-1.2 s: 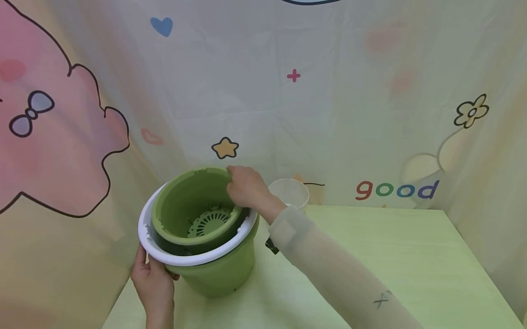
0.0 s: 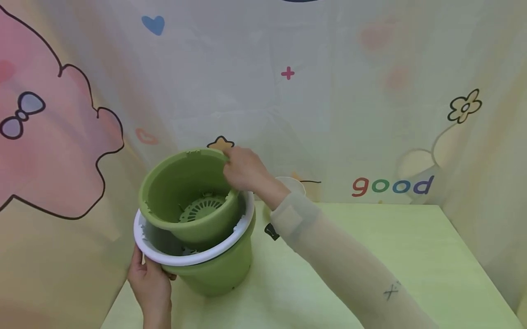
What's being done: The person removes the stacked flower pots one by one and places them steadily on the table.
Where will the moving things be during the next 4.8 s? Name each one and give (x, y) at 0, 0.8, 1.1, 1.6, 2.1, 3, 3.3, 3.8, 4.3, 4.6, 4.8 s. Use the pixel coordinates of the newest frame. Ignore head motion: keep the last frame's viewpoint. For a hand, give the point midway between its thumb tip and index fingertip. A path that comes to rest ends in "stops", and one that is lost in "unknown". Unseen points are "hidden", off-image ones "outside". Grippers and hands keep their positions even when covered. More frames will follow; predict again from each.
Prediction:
medium green flower pot: (191, 199) (189, 190) (187, 188) (186, 185) (185, 179) (193, 165) (204, 160) (221, 157) (243, 155) (255, 154) (265, 153)
right hand: (229, 160) (227, 153) (227, 151) (227, 143) (229, 139) (238, 125) (246, 121) (261, 118) (279, 115) (290, 116) (299, 113)

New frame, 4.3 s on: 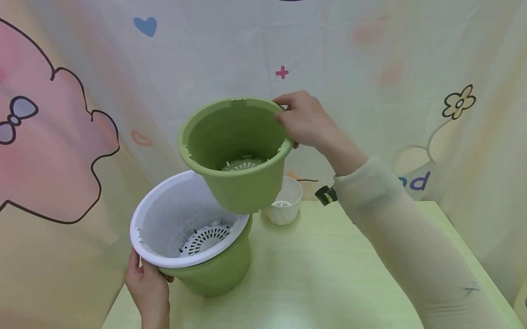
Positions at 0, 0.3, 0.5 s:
medium green flower pot: (237, 155) (250, 154) (260, 153)
right hand: (273, 115) (284, 115) (293, 113)

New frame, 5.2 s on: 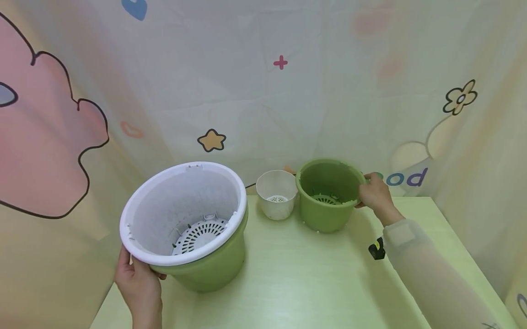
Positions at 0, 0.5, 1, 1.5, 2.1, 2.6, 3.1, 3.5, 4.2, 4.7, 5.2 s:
large white flower pot: (184, 217) (184, 217) (184, 217) (184, 217) (184, 217) (184, 217) (184, 217) (184, 214) (183, 212) (181, 211) (178, 206)
right hand: (358, 179) (359, 178) (360, 179) (359, 173) (329, 168) (279, 182) (244, 187) (236, 192) (238, 191) (235, 185) (235, 181)

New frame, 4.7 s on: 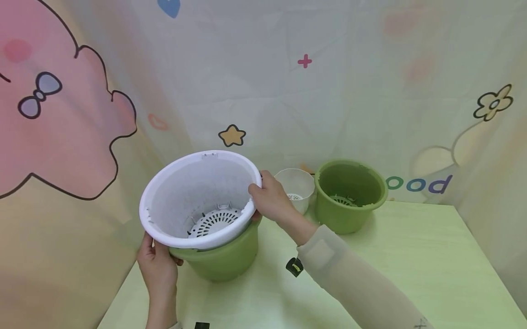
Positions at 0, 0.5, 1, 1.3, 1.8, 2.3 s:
large white flower pot: (202, 202) (200, 197) (196, 191) (194, 186) (191, 178) (191, 166)
right hand: (254, 180) (254, 176) (254, 166) (254, 160) (255, 148) (259, 134)

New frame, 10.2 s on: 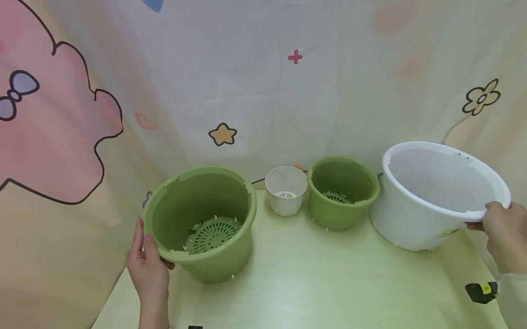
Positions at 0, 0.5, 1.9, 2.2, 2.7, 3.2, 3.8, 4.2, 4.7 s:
large green flower pot: (203, 225) (203, 225) (203, 225) (203, 225) (203, 225) (203, 225) (202, 223) (207, 212) (216, 200)
left hand: (153, 222) (153, 222) (152, 224) (151, 225) (151, 225) (151, 224) (155, 220) (160, 205) (172, 191)

